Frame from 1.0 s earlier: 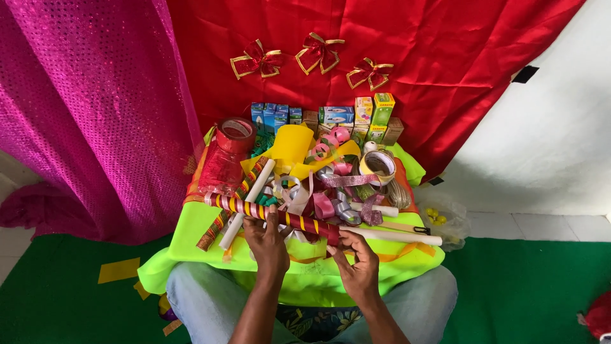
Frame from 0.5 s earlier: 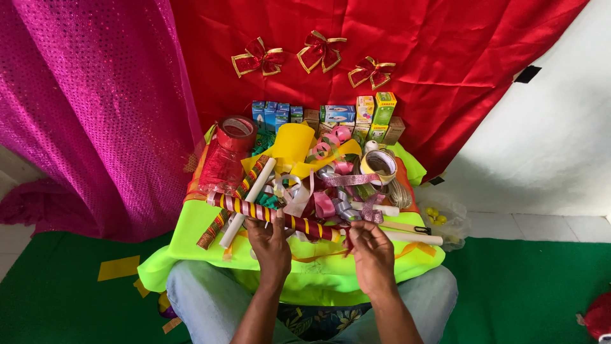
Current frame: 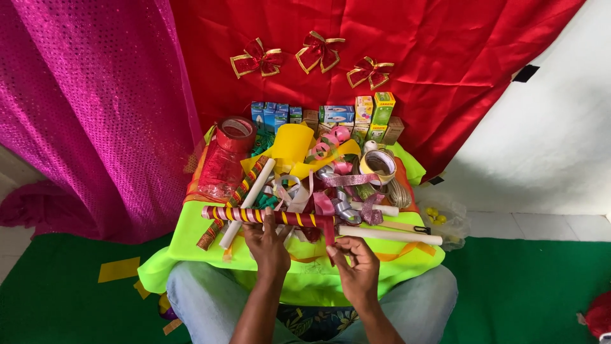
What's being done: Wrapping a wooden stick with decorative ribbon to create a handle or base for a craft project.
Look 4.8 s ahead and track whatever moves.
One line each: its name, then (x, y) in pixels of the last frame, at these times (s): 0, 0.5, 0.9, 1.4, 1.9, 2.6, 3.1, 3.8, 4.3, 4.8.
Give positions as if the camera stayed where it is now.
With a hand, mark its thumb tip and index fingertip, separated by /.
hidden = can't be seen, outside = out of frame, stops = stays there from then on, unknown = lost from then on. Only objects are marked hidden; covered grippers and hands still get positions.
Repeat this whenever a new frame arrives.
red stick with yellow and pink ribbon spirals: (268, 218) (277, 219) (279, 220) (278, 222) (279, 224) (277, 223) (274, 220) (276, 223) (277, 222) (282, 225)
left hand: (266, 211)/(263, 217) (273, 211)/(268, 222) (278, 213)/(272, 217) (277, 216)/(272, 219) (281, 218)/(273, 218) (275, 216)/(268, 224) (277, 216)/(269, 225) (283, 221)/(274, 223) (280, 218)/(272, 226) (284, 224)/(280, 217)
right hand: (330, 251)/(335, 243) (341, 240)/(340, 238) (347, 241)/(343, 233) (345, 246)/(343, 233) (341, 247)/(345, 231) (328, 261)/(339, 241) (330, 254)/(333, 245) (334, 250)/(343, 248) (334, 251)/(346, 232) (335, 266)/(345, 241)

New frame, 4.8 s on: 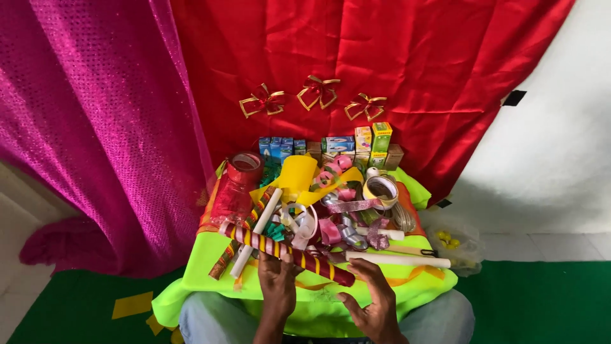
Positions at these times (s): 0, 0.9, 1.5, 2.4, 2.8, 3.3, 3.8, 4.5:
red stick with yellow and pink ribbon spirals: (287, 253) (305, 247) (322, 259) (326, 257) (321, 260) (323, 266) (330, 263) (331, 259)
left hand: (290, 252)/(285, 245) (308, 262)/(310, 252) (317, 265)/(320, 257) (318, 268)/(318, 274) (313, 265)/(312, 272) (316, 268)/(325, 273) (324, 270)/(331, 265) (324, 268)/(329, 266)
right hand: (340, 293)/(349, 267) (329, 296)/(323, 282) (330, 294)/(325, 275) (333, 291)/(330, 272) (330, 293)/(323, 277) (330, 301)/(320, 286) (330, 294)/(325, 282) (335, 288)/(332, 269)

